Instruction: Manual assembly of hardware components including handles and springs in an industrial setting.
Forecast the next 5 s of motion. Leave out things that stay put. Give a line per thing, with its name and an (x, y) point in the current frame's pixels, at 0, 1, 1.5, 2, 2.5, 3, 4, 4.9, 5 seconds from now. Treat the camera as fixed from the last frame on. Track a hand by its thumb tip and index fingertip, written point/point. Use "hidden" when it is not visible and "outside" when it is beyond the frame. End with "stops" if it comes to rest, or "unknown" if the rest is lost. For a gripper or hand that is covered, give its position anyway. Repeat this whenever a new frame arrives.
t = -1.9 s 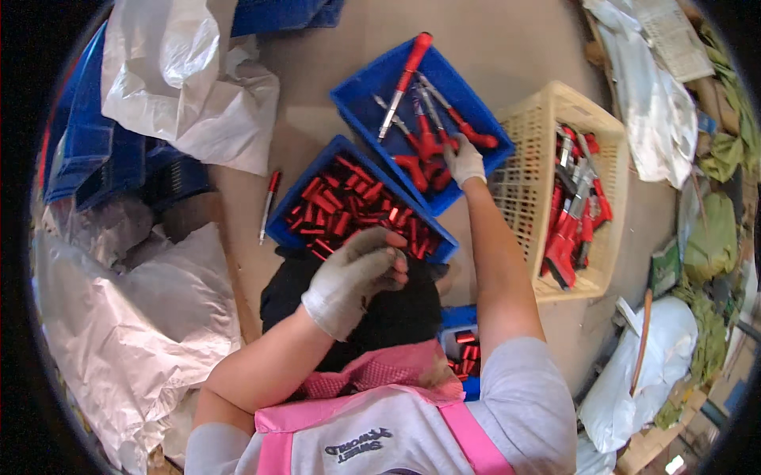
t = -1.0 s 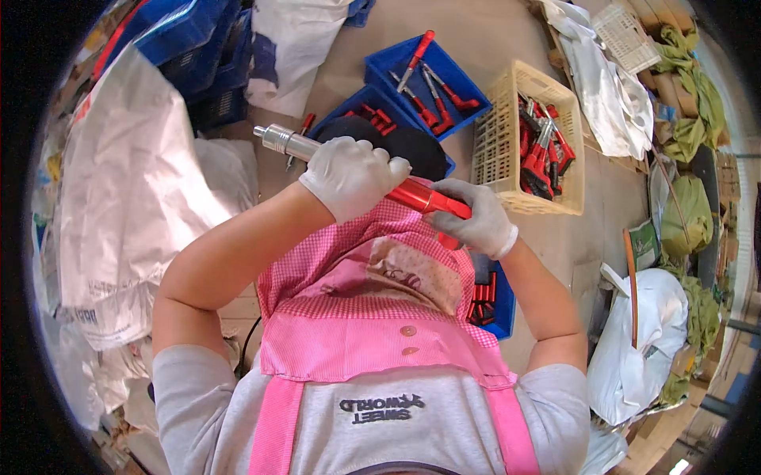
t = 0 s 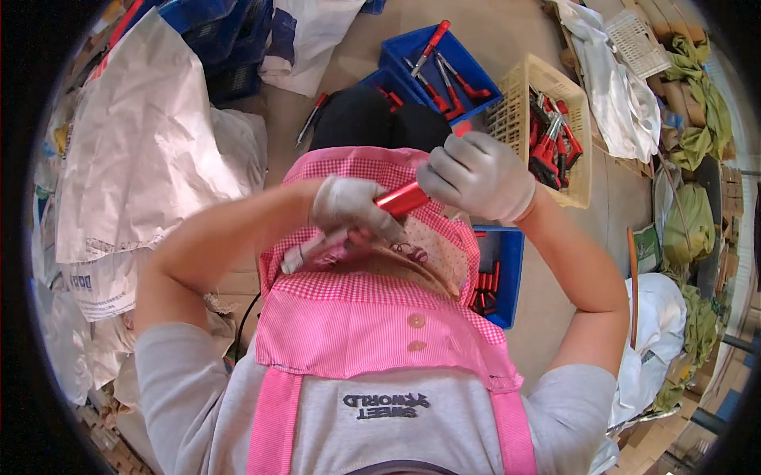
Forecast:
red pistol-grip handle: (458, 148) (458, 189) (457, 209) (416, 189) stops
chrome tool barrel: (323, 246) (354, 217) (304, 228) (382, 176) (347, 98) (353, 89) (388, 183) (377, 219) (379, 219)
red metal sleeve: (402, 199) (392, 200) (361, 159) (437, 147) (470, 258) hidden hidden hidden hidden
red metal sleeve: hidden hidden hidden hidden hidden hidden (493, 151) (413, 208) (415, 206)
dark coil spring: hidden hidden (389, 126) (371, 98) (354, 71) (342, 78) (455, 172) hidden hidden
left hand: (397, 234)/(389, 226) (382, 236)/(376, 189) (353, 189)/(364, 166) (390, 198)/(393, 168) (352, 104)/(349, 118) (373, 88)/(359, 110) (389, 203)/(395, 179) (398, 243)/(404, 194) (396, 240)/(401, 195)
right hand: (447, 178)/(437, 162) (435, 187)/(422, 173) (439, 218)/(426, 186) (445, 150)/(446, 124) (473, 260)/(485, 261) (423, 154)/(422, 148) (503, 170)/(508, 140) (441, 223)/(425, 191) (437, 219)/(423, 190)

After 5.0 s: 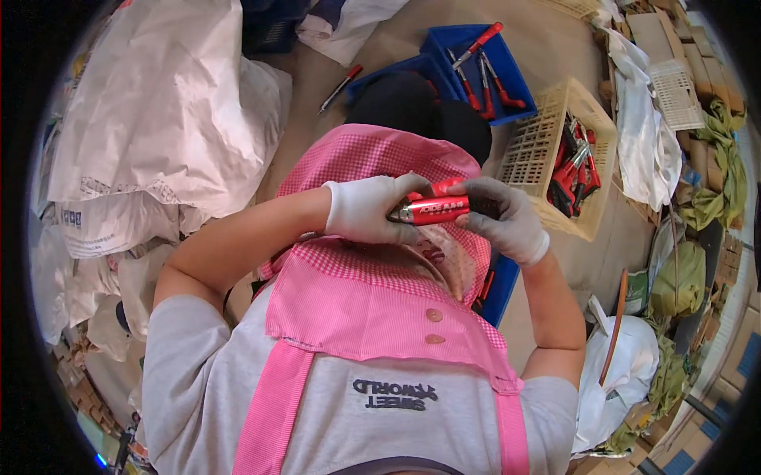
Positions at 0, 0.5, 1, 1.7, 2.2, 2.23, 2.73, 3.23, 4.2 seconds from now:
red pistol-grip handle: (447, 186) (447, 186) (447, 186) (512, 205) (477, 211) (477, 212) (466, 237) (485, 221) (481, 222)
chrome tool barrel: (398, 214) (392, 225) (385, 239) (342, 204) (346, 252) (346, 253) (308, 185) (361, 259) outside
red metal sleeve: (439, 209) (426, 216) (419, 231) (379, 197) (391, 253) (391, 254) (396, 210) (397, 262) (560, 157)
left hand: (413, 240)/(425, 193) (406, 237)/(415, 209) (411, 252)/(419, 211) (363, 211)/(374, 181) (375, 281)/(391, 267) (375, 281)/(390, 269) (369, 214)/(378, 194) (365, 287)/(377, 284) outside
right hand: (459, 228)/(452, 194) (449, 204)/(443, 201) (446, 233)/(434, 201) (494, 228)/(498, 190) (470, 243)/(458, 239) (471, 242)/(457, 242) (453, 240)/(437, 235) (466, 253)/(457, 250) (500, 199)/(446, 173)

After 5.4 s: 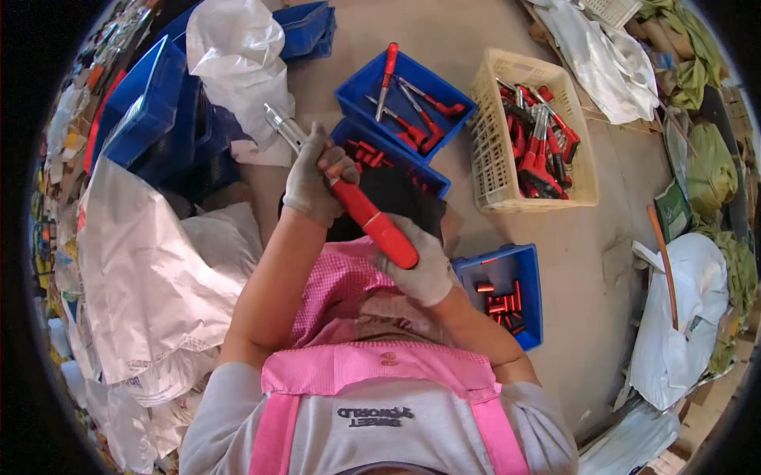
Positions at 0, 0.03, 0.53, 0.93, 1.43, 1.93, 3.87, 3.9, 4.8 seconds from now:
red pistol-grip handle: (394, 242) (396, 240) (543, 164) (530, 164) stops
chrome tool barrel: (297, 140) (301, 138) (540, 121) stops
red metal sleeve: (353, 201) (356, 199) (542, 141) (532, 141) stops
red pistol-grip handle: (391, 56) (391, 56) (391, 56) (391, 56) (394, 59) (407, 23) (466, 321) (461, 326) (421, 301)
chrome tool barrel: (382, 103) (382, 103) (382, 103) (382, 103) (385, 111) (390, 92) (276, 259) (274, 259) (265, 275)
red metal sleeve: (386, 80) (386, 80) (386, 80) (386, 80) (388, 84) (395, 51) (359, 314) (357, 316) (340, 313)
left hand: (309, 131)/(325, 144) (313, 128)/(328, 143) (334, 140)/(346, 137) (317, 134)/(327, 134) (321, 133)/(329, 131) (329, 125)/(337, 126) (353, 272)/(354, 259) (353, 271)/(353, 262) (337, 284)/(339, 270)
right hand: (374, 257)/(382, 227) (378, 253)/(383, 226) (528, 167)/(547, 160) (403, 112)/(415, 104) (380, 112)/(387, 113) (394, 76)/(394, 79) (414, 298)/(404, 267) (410, 307)/(402, 281) (389, 303)/(395, 285)

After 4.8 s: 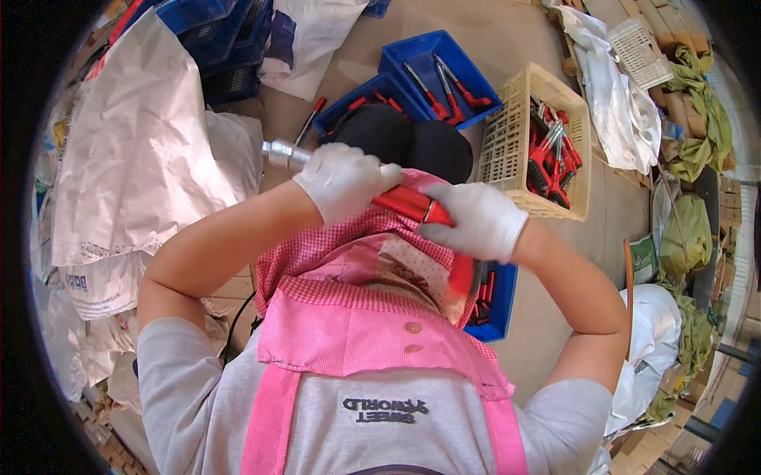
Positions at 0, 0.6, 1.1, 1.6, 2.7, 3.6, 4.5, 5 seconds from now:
red pistol-grip handle: (452, 232) (418, 265) (393, 231) (393, 231) (393, 231) (393, 231) (368, 257) (354, 249)
chrome tool barrel: (303, 159) (317, 218) (370, 180) (307, 165) (388, 127) (349, 203) (292, 217) (282, 220)
red metal sleeve: (403, 201) (364, 166) (549, 182) hidden hidden hidden hidden hidden
red metal sleeve: hidden hidden hidden hidden (484, 122) (386, 189) (329, 172) (311, 169)
dark coil spring: hidden (379, 259) (330, 224) (330, 224) (330, 224) (330, 224) (330, 224) (330, 218)
left hand: (373, 194)/(379, 180) (378, 217)/(375, 194) (383, 212)/(375, 198) (350, 180)/(342, 149) (380, 137)/(383, 135) (373, 220)/(374, 179) (339, 204)/(333, 174) (322, 199)/(314, 176)
right hand: (432, 219)/(436, 206) (403, 278)/(395, 241) (563, 192)/(555, 175) (471, 197)/(475, 192) (494, 117)/(492, 107) (406, 196)/(403, 183) (393, 250)/(389, 240) (338, 227)/(343, 210)

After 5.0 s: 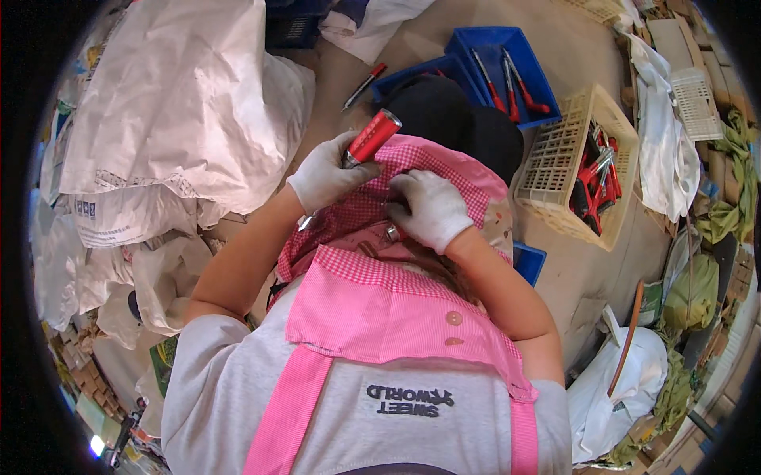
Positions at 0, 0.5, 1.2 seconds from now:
red pistol-grip handle: (400, 229) (400, 229) (431, 213)
chrome tool barrel: (331, 184) (361, 192) (361, 185)
red metal sleeve: (373, 137) (405, 186) (402, 167)
dark coil spring: (394, 196) (453, 185) (449, 146)
left hand: (380, 171)/(373, 145) (394, 211)/(397, 173) (396, 201)/(399, 163)
right hand: (389, 204)/(396, 187) (476, 184)/(468, 167) (438, 230)/(444, 192)

